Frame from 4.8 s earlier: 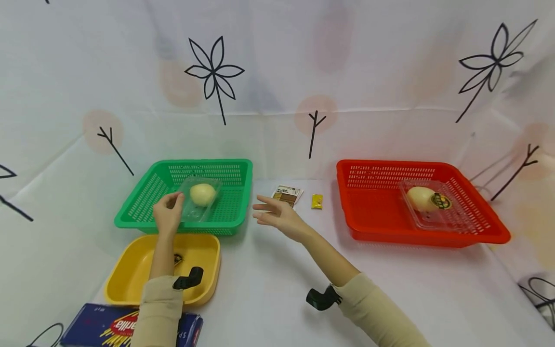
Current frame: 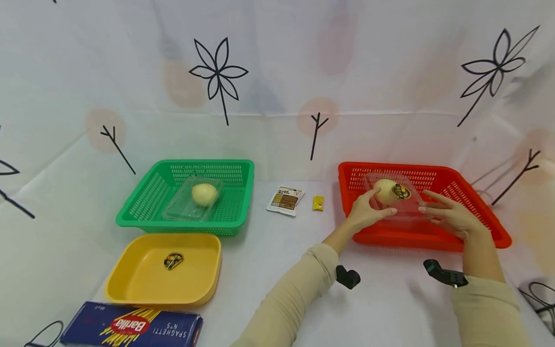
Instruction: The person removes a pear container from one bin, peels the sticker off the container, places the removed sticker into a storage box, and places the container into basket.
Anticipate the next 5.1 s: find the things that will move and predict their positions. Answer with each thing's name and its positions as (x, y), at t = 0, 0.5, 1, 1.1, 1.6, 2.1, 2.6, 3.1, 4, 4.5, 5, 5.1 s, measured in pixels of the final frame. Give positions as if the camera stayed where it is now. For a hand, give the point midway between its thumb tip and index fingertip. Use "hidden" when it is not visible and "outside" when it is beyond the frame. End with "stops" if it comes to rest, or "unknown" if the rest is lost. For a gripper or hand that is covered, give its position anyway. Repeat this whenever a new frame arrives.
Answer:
clear pear container (originally stickered): (395, 198) (399, 194) (392, 192) (388, 193) (369, 201) (341, 208) (311, 223) (300, 240) (299, 251) stops
round black and yellow sticker: (401, 191) (406, 188) (399, 186) (396, 187) (374, 194) (348, 202) (317, 218) (306, 237) (304, 246) stops
left hand: (397, 199) (395, 200) (384, 199) (379, 200) (356, 210) (327, 219) (298, 237) (287, 254) (286, 262) (286, 254) (303, 233) (304, 232)
right hand: (432, 198) (440, 195) (433, 198) (428, 199) (406, 207) (377, 217) (345, 235) (331, 255) (328, 265) (329, 254) (329, 248) (329, 248)

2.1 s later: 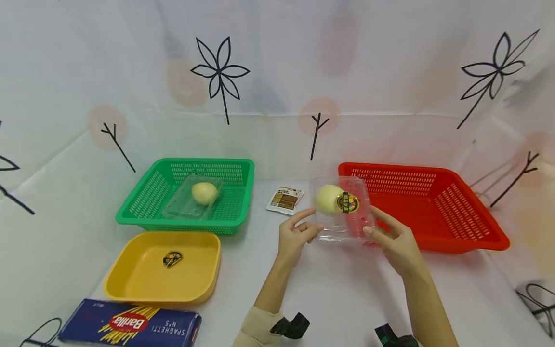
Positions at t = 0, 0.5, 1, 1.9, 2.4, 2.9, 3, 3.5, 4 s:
clear pear container (originally stickered): (341, 208) (310, 222) (300, 240) (299, 251) stops
round black and yellow sticker: (348, 202) (317, 218) (305, 237) (304, 246) stops
left hand: (327, 219) (298, 237) (286, 254) (285, 261) (286, 253) (302, 233) (304, 232) (310, 232) (310, 237)
right hand: (377, 217) (345, 235) (330, 255) (327, 265) (328, 254) (328, 248) stops

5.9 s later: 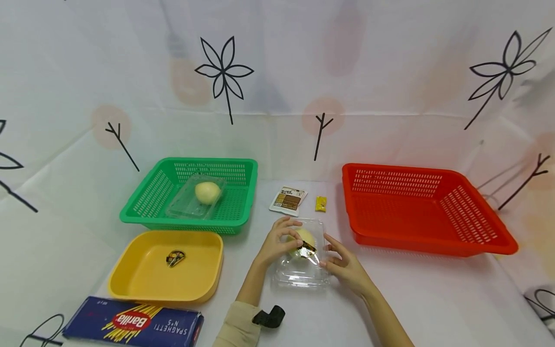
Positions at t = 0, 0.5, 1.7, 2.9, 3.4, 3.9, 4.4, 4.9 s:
round black and yellow sticker: (307, 249) (306, 249) (307, 250) (303, 248) (301, 246) (293, 237) (293, 244) (259, 253)
left hand: (308, 244) (307, 243) (308, 246) (305, 242) (303, 241) (296, 234) (294, 239) (260, 248)

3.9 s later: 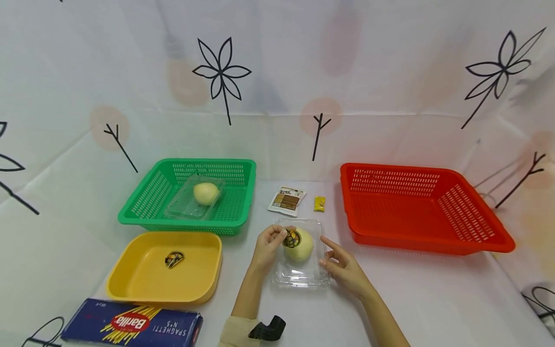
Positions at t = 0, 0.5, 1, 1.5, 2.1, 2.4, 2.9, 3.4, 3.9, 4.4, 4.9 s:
round black and yellow sticker: (291, 237) (292, 244) (258, 253) (195, 258) (177, 262) (192, 267) (199, 267) (199, 260) stops
left hand: (294, 234) (293, 239) (259, 248) (195, 254) (176, 260) (193, 264) (202, 268) (202, 265) (202, 265) (199, 254) (228, 251)

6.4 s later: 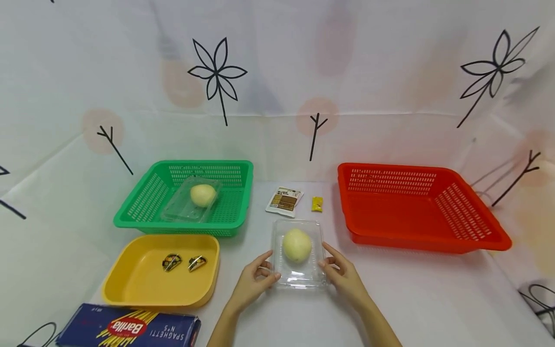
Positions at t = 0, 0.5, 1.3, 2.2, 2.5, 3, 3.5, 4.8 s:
clear pear container (originally stickered): (298, 254) (299, 253) (295, 247) (267, 220) (251, 206) (230, 194) (223, 191) (220, 190)
clear pear container (no sticker): (193, 200) (193, 200) (193, 200) (193, 200) (193, 200) (193, 200) (193, 200) (181, 198)
left hand: (284, 265) (285, 265) (281, 258) (255, 229) (237, 214) (217, 196) (206, 191) (212, 192)
right hand: (329, 255) (328, 261) (325, 257) (297, 232) (282, 218) (262, 201) (249, 191) (235, 187)

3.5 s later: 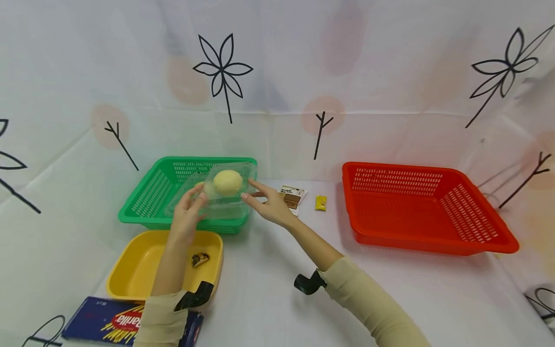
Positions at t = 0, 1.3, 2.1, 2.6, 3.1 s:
clear pear container (no sticker): (190, 193) (185, 195) (180, 195) (176, 196) hidden
right hand: (253, 189) (239, 184) (242, 196) (240, 198) unknown

